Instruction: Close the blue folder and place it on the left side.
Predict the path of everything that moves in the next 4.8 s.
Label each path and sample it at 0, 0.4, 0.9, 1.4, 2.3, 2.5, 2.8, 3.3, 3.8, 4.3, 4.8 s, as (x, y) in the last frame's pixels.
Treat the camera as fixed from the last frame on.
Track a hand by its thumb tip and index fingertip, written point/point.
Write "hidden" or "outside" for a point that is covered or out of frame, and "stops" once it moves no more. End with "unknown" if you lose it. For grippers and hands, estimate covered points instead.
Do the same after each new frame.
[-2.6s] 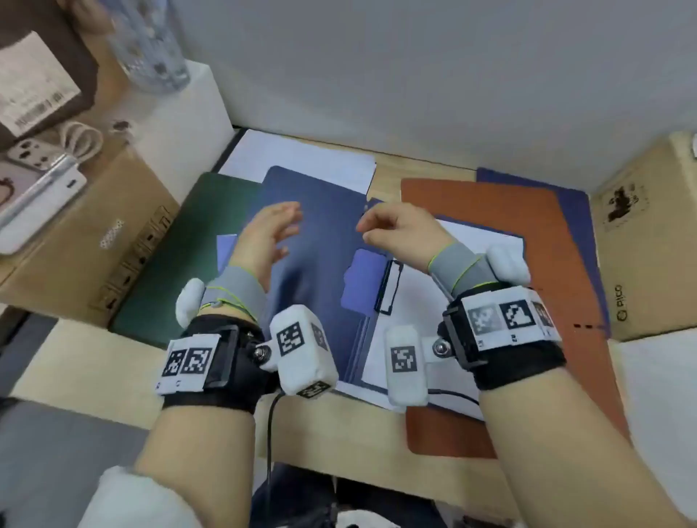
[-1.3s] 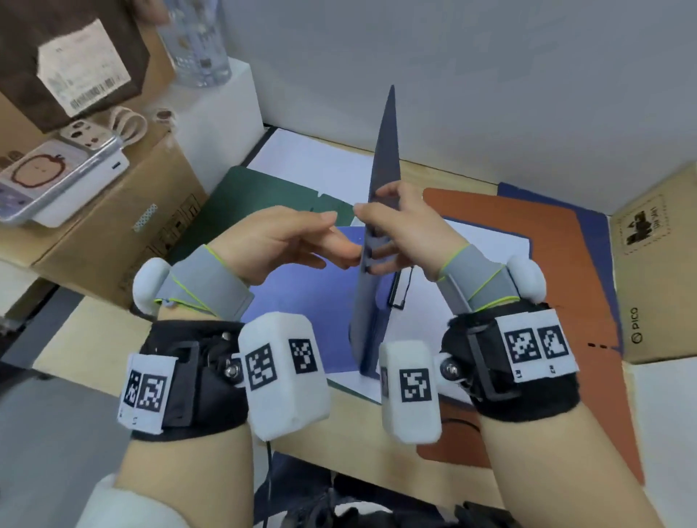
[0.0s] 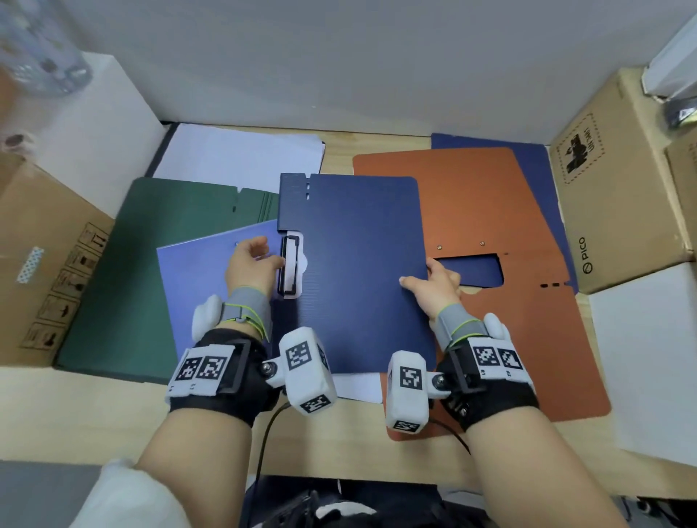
navy blue clip folder: (354, 272) (357, 274) (379, 248) (392, 276) (426, 189) (424, 208) (393, 225) (305, 290) (246, 339) (245, 254) (261, 280)
light purple-blue folder: (202, 278) (202, 278) (202, 278) (257, 314) (165, 174) (135, 234) (130, 287) (169, 387) (46, 347) hidden hidden
left hand: (281, 263)/(271, 246) (302, 248)/(301, 254) (315, 191)/(315, 213) (303, 251)/(290, 222) (250, 162)/(232, 121) (211, 207)/(210, 167) (92, 268)/(60, 186) (129, 339)/(139, 316) (160, 336)/(155, 324) (175, 228)/(150, 210) (236, 247)/(181, 199)
right hand: (401, 277)/(422, 258) (407, 274)/(427, 267) (432, 241)/(431, 258) (455, 264)/(451, 273) (455, 192)/(431, 191) (450, 206)/(426, 205) (415, 228)/(401, 233) (341, 264)/(330, 272) (289, 291)/(289, 301) (282, 247)/(291, 237) (303, 260)/(297, 262)

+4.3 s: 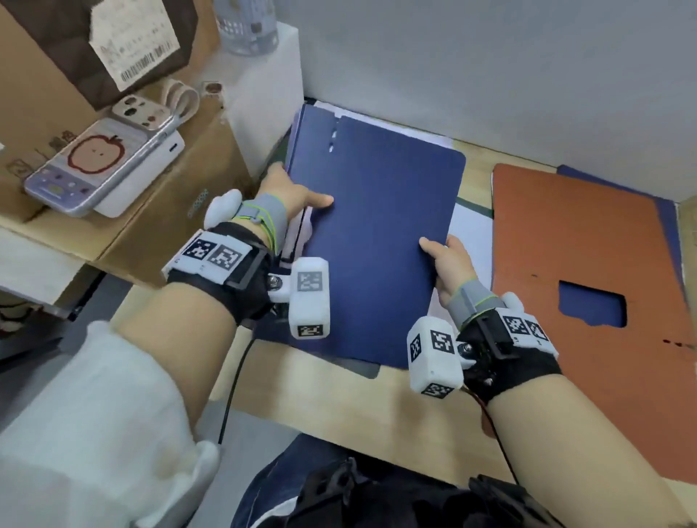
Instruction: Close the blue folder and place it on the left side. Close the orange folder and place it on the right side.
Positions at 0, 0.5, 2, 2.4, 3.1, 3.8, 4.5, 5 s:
navy blue clip folder: (365, 240) (367, 266) (334, 201) (334, 201) (334, 201) hidden hidden hidden
orange clip folder: (594, 299) (594, 299) (576, 308) (666, 265) (433, 229) (362, 263) (487, 242) (615, 270)
left hand: (333, 201)/(302, 178) (368, 231)/(326, 174) (579, 279)/(576, 257) (659, 189)/(670, 173) (351, 210)/(354, 192) (282, 246)/(277, 236) (450, 222)/(440, 225) (594, 243)/(576, 258)
right hand: (418, 242)/(420, 234) (430, 259)/(423, 259) (618, 337)/(656, 320) (681, 265)/outside (496, 267)/(499, 255) (410, 270)/(422, 268) (543, 257)/(542, 255) (655, 328)/(659, 326)

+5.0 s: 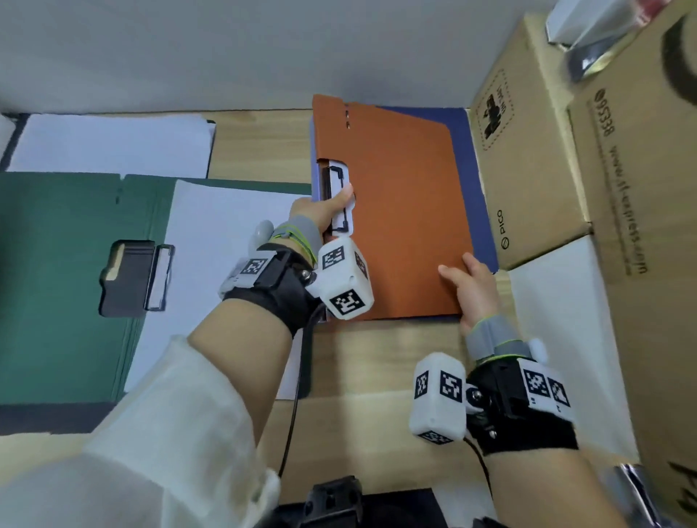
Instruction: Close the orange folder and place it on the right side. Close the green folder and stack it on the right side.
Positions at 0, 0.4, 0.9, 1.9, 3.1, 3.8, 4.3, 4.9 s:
light purple-blue folder: (314, 163) (340, 147) (307, 219) stops
orange clip folder: (397, 207) (417, 195) stops
dark green clip folder: (136, 283) (136, 283) (136, 283) (126, 266) (281, 261) (324, 180) (421, 196) (457, 176)
left hand: (354, 189)/(345, 211) (390, 187)/(354, 186) (235, 243)/(219, 231) outside (162, 268)/(160, 271) (189, 162)/(204, 182) (365, 196)/(371, 186) (199, 243)/(182, 231)
right hand: (434, 259)/(459, 247) (448, 259)/(465, 244) (318, 239)/(311, 221) (151, 323)/(157, 306) (278, 293)/(304, 273) (336, 219)/(386, 190) (405, 254)/(434, 230) (312, 226)/(317, 184)

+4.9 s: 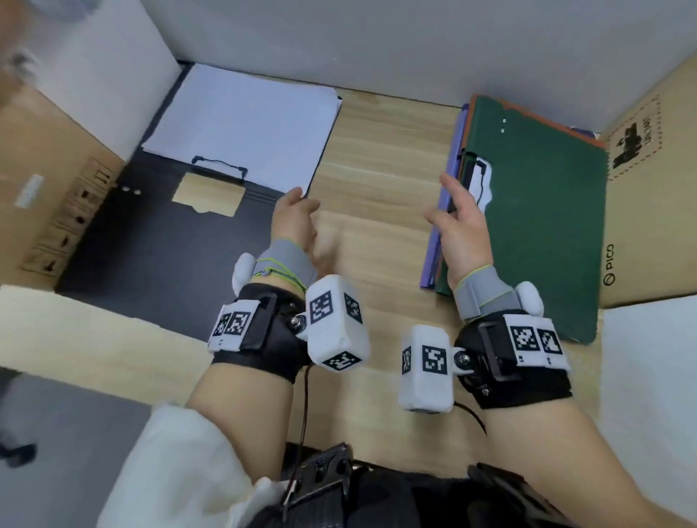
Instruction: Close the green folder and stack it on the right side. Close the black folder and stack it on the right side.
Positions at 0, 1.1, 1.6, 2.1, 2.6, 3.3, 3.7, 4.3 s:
orange clip folder: (469, 125) (469, 125) (469, 125) (469, 125) (469, 125) (469, 125) (469, 125) (556, 53)
dark green clip folder: (534, 212) (534, 212) (534, 212) (534, 212) (534, 212) (534, 212) (534, 212) (496, 44)
olive green folder with black inside: (207, 196) (227, 195) (258, 173) (257, 205) (412, 151) (504, 216) (501, 210) (482, 201)
left hand: (318, 203)/(302, 190) (97, 274)/(156, 246) (226, 253)/(229, 263) (196, 231)/(219, 240) (335, 156)/(338, 160) (493, 221)/(461, 218) (484, 211)/(474, 215) (436, 239)/(427, 206)
right hand: (427, 212)/(440, 174) (299, 266)/(258, 235) (302, 220)/(296, 220) (317, 241)/(376, 206) (476, 189)/(488, 189) (542, 257)/(574, 264) (546, 246)/(580, 256) (559, 192)/(584, 221)

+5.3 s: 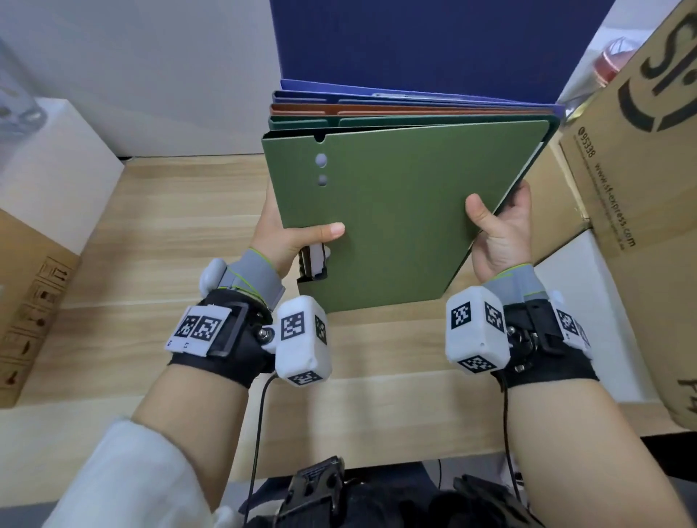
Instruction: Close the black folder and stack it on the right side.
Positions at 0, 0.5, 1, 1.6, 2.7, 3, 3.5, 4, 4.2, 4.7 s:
navy blue clip folder: (408, 99) (407, 96) (418, 103) (432, 98) (442, 114) (441, 97) hidden hidden hidden hidden
light purple-blue folder: (408, 90) (406, 88) (418, 94) (432, 90) (443, 104) (442, 89) (415, 136) (394, 172) (387, 184) (387, 175)
orange clip folder: (408, 109) (407, 107) (418, 113) (431, 108) (442, 124) (441, 106) hidden hidden hidden hidden
dark green clip folder: (408, 121) (412, 122) (421, 129) (432, 125) (437, 141) (433, 127) hidden hidden hidden hidden
olive green folder with black inside: (403, 212) (397, 217) (410, 211) (417, 206) (430, 211) (428, 202) (448, 185) (435, 208) (441, 202) (441, 197)
dark blue clip folder: (430, 46) (365, 77) (383, 81) (355, 77) (414, 89) (412, 79) hidden hidden hidden hidden
left hand: (342, 234)/(320, 181) (317, 231)/(311, 168) (349, 208)/(335, 162) (357, 153)/(319, 71) (358, 283)/(349, 260) (358, 269)/(344, 246) (408, 236)/(384, 223) (429, 227)/(394, 235) (440, 220)/(401, 230) (437, 209)/(397, 220)
right hand: (471, 190)/(487, 169) (478, 190)/(487, 166) (504, 166)/(506, 152) (527, 114)/(538, 100) (438, 261)/(461, 231) (440, 250)/(461, 227) (473, 225)/(483, 219) (467, 219)/(482, 225) (463, 209)/(478, 202) (459, 221)/(465, 207)

